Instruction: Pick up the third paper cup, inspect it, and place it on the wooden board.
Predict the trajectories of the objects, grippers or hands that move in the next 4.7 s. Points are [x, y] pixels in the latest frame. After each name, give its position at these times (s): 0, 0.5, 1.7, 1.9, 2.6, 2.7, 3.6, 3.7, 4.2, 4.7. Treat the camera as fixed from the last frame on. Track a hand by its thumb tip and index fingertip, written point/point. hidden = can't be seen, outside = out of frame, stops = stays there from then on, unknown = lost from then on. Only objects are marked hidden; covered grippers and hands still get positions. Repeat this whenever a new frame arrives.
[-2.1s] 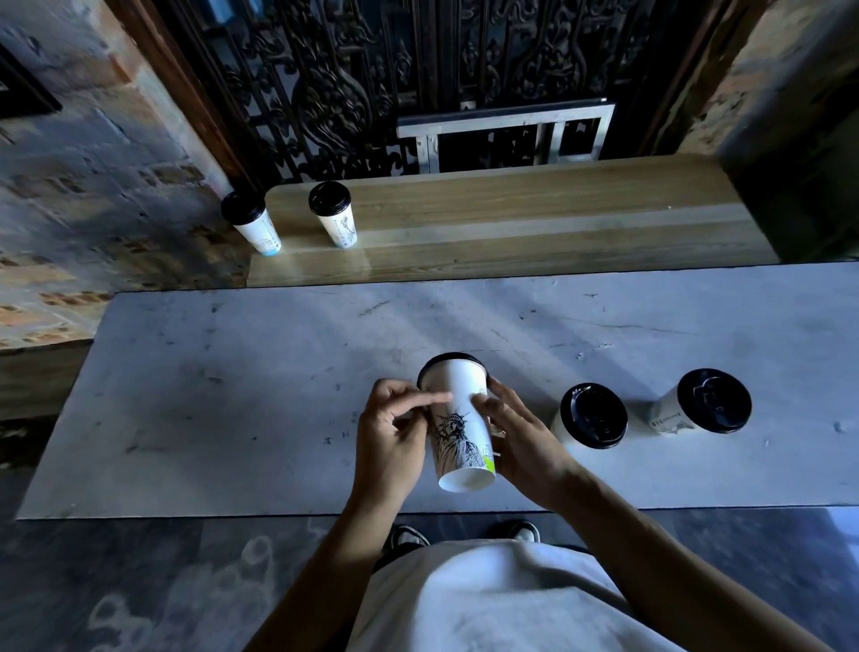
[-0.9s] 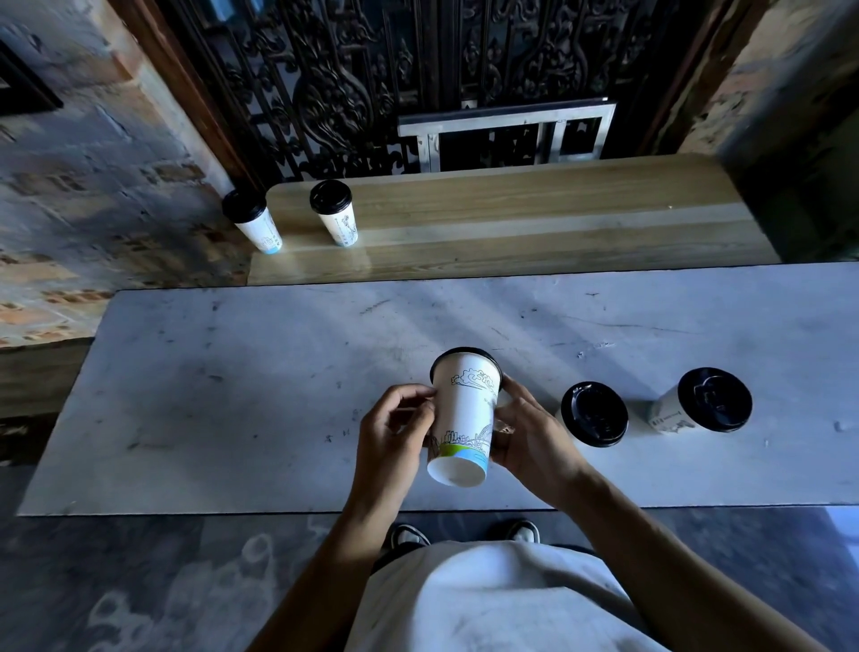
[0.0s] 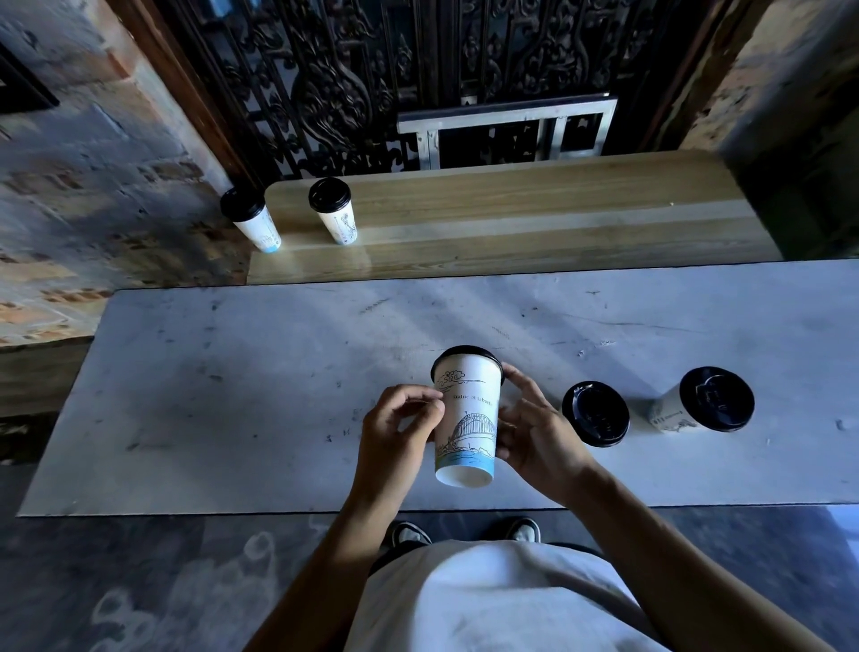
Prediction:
white paper cup with black lid: [467, 414] [469, 409] [462, 414] [461, 413] [462, 407] [463, 406] [412, 370] [417, 339] [431, 219] [423, 205]
left hand: [441, 406]/[441, 401] [431, 412]/[440, 387] [430, 414]/[441, 406] [435, 419]/[435, 412] [433, 419]/[435, 400] [436, 417]/[434, 401] [409, 394]/[408, 367] [414, 370]/[408, 340] [426, 256]/[411, 225] [416, 238]/[416, 213]
right hand: [502, 416]/[487, 374] [490, 403]/[469, 377] [488, 428]/[484, 372] [487, 424]/[481, 376] [482, 412]/[466, 397] [481, 410]/[467, 397] [421, 388]/[444, 351] [424, 373]/[445, 331] [436, 251]/[441, 209] [429, 230]/[429, 193]

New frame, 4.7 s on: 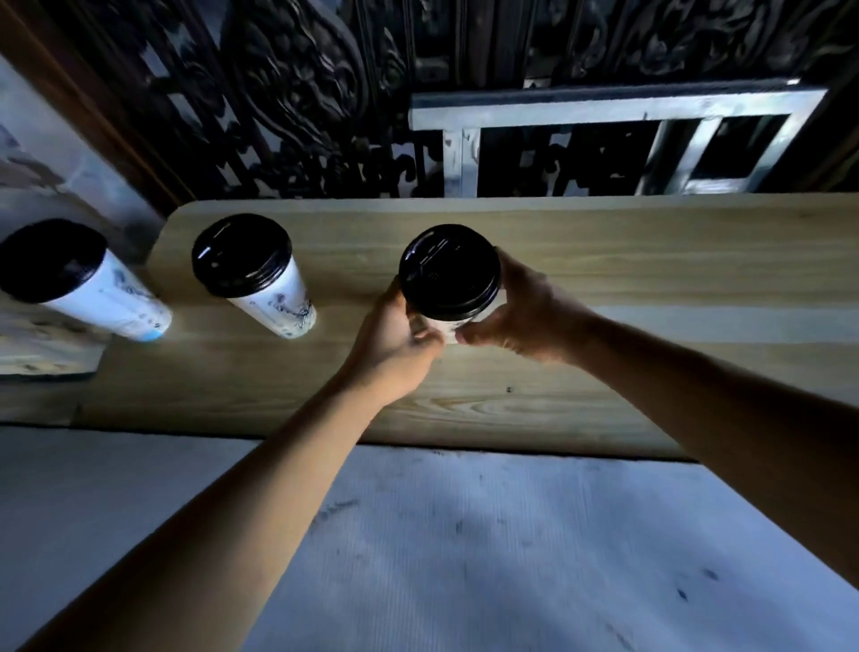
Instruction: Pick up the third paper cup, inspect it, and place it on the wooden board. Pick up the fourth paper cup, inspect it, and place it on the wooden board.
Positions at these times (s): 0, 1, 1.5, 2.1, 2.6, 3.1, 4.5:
left hand: [429, 342]/[432, 289] [424, 407]/[386, 343] outside outside outside unknown
right hand: [458, 335]/[463, 254] [492, 391]/[520, 332] outside unknown

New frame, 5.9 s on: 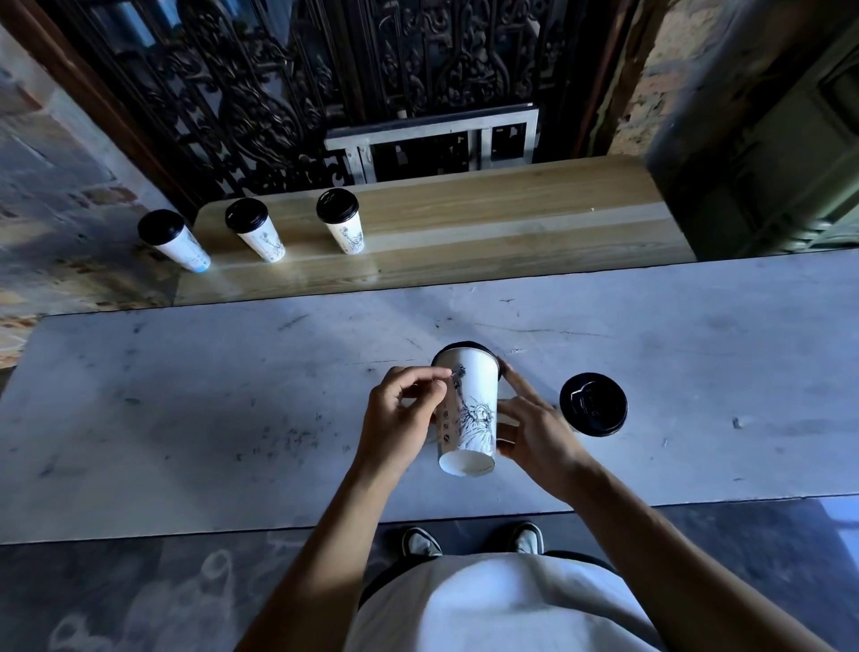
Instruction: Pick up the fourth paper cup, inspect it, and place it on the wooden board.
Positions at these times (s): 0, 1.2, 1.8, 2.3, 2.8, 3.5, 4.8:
left hand: [440, 384]/[450, 376] [422, 410]/[449, 387] [423, 409]/[444, 392] [449, 403]/[431, 402] [428, 396]/[434, 392] [415, 421]/[438, 385] [426, 411]/[436, 402]
right hand: [497, 406]/[488, 363] [494, 409]/[485, 367] [494, 411]/[484, 371] [490, 407]/[488, 362] [491, 407]/[489, 358] [491, 420]/[481, 370] [484, 394]/[483, 367]

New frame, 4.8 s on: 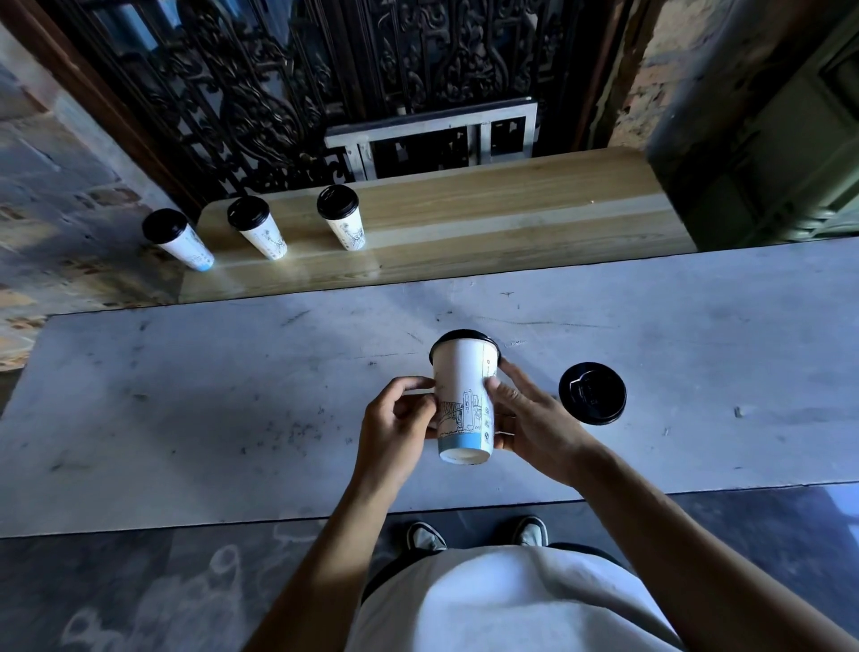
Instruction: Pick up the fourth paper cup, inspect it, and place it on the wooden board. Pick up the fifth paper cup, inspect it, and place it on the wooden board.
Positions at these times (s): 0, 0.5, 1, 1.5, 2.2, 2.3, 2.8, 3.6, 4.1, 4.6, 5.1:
white paper cup with black lid: [464, 397] [461, 392] [458, 388] [418, 325] [433, 202] [438, 193] [443, 196] [443, 202] stops
white paper cup with black lid: [591, 394] [591, 394] [591, 394] [591, 394] [591, 394] [591, 394] [591, 394] [591, 394] [591, 394] [591, 394] [573, 398]
left hand: [425, 400]/[434, 390] [433, 392]/[435, 389] [434, 393]/[432, 379] [418, 363]/[396, 322] [429, 245]/[420, 215] [434, 237]/[426, 208] [442, 228]/[434, 208] [438, 241]/[428, 220] [450, 280]/[431, 253] [513, 363]/[503, 313] [571, 444]/[539, 385]
right hand: [482, 381]/[482, 357] [490, 398]/[491, 348] [483, 397]/[466, 388] [439, 359]/[443, 322] [443, 237]/[442, 202] [446, 227]/[445, 193] [450, 222]/[448, 194] [452, 236]/[454, 207] [483, 270]/[490, 248] [544, 319]/[551, 294] [612, 403]/[593, 369]

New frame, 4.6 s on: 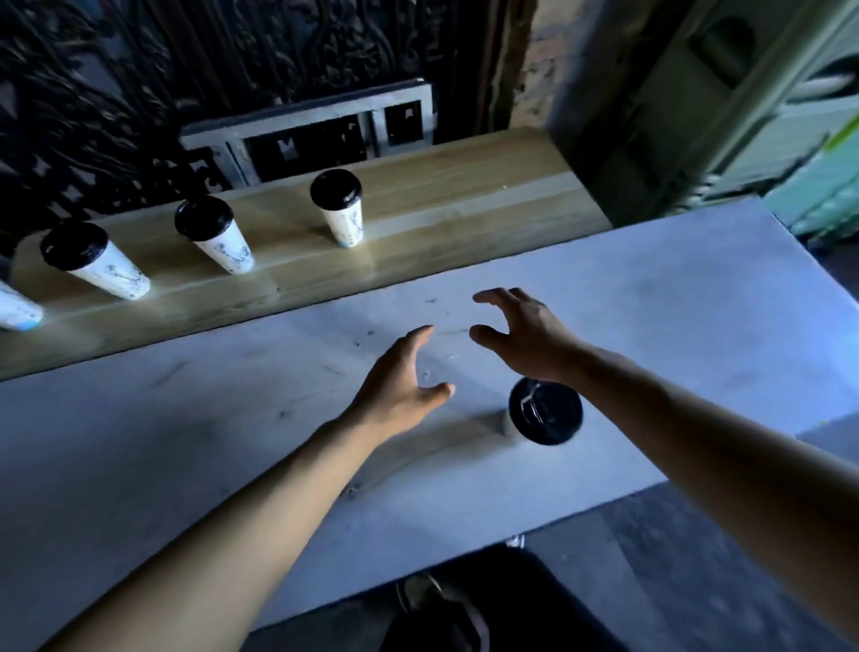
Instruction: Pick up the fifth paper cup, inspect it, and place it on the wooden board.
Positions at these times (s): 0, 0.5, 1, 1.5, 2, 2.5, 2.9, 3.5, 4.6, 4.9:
white paper cup with black lid: [541, 413] [523, 411] [528, 404] [521, 403] [528, 415] [529, 406] [527, 424] [501, 404] [518, 416] [525, 413]
left hand: [452, 389]/[430, 329] [531, 468]/[485, 403] [570, 436]/[522, 409] [544, 387]/[522, 428] [588, 416]/[538, 409] [584, 405]/[537, 403] [582, 423]/[541, 425] [494, 378]/[518, 402] [494, 406]/[528, 381] [511, 398]/[530, 381]
right hand: [478, 331]/[480, 299] [568, 416]/[541, 380] [572, 378]/[545, 360] [575, 330]/[535, 351] [542, 337]/[531, 353] [550, 335]/[515, 339] [549, 362]/[518, 360] [546, 360]/[515, 358] [551, 390]/[528, 374] [562, 378]/[539, 367]

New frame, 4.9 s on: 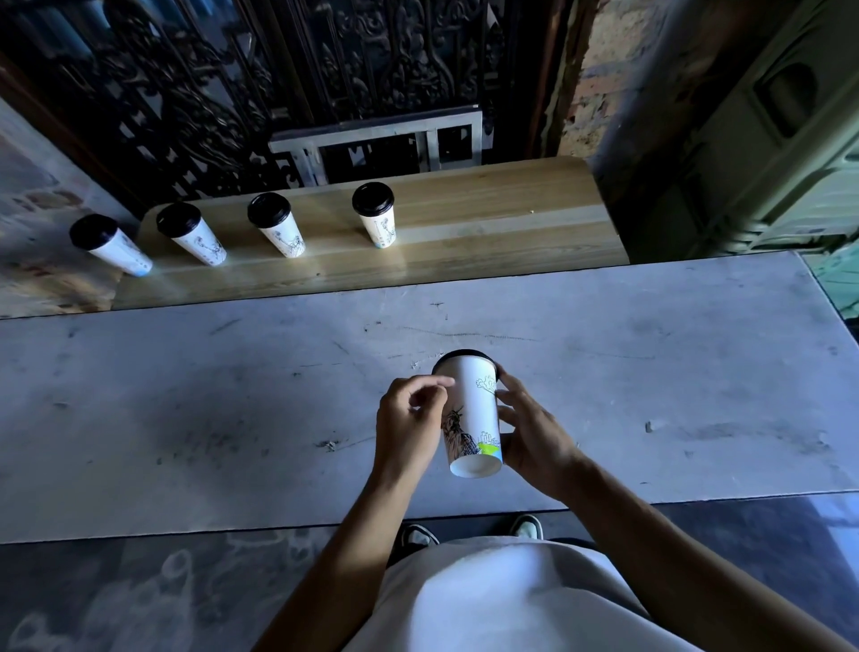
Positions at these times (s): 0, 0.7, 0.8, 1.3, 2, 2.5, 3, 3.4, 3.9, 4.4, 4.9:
left hand: [439, 390]/[456, 380] [428, 398]/[448, 385] [428, 399]/[451, 387] [431, 402]/[442, 398] [429, 414]/[450, 389] [426, 420]/[447, 395] [440, 405]/[442, 397] [433, 420]/[449, 395] [439, 406]/[443, 399] [432, 413]/[450, 384] [448, 411]/[449, 395]
right hand: [495, 386]/[479, 373] [491, 391]/[476, 387] [490, 389]/[474, 386] [498, 398]/[482, 374] [492, 408]/[479, 387] [498, 416]/[477, 393] [493, 418]/[483, 390] [496, 400]/[468, 394] [499, 412]/[482, 387] [488, 411]/[474, 392] [485, 412]/[483, 384]

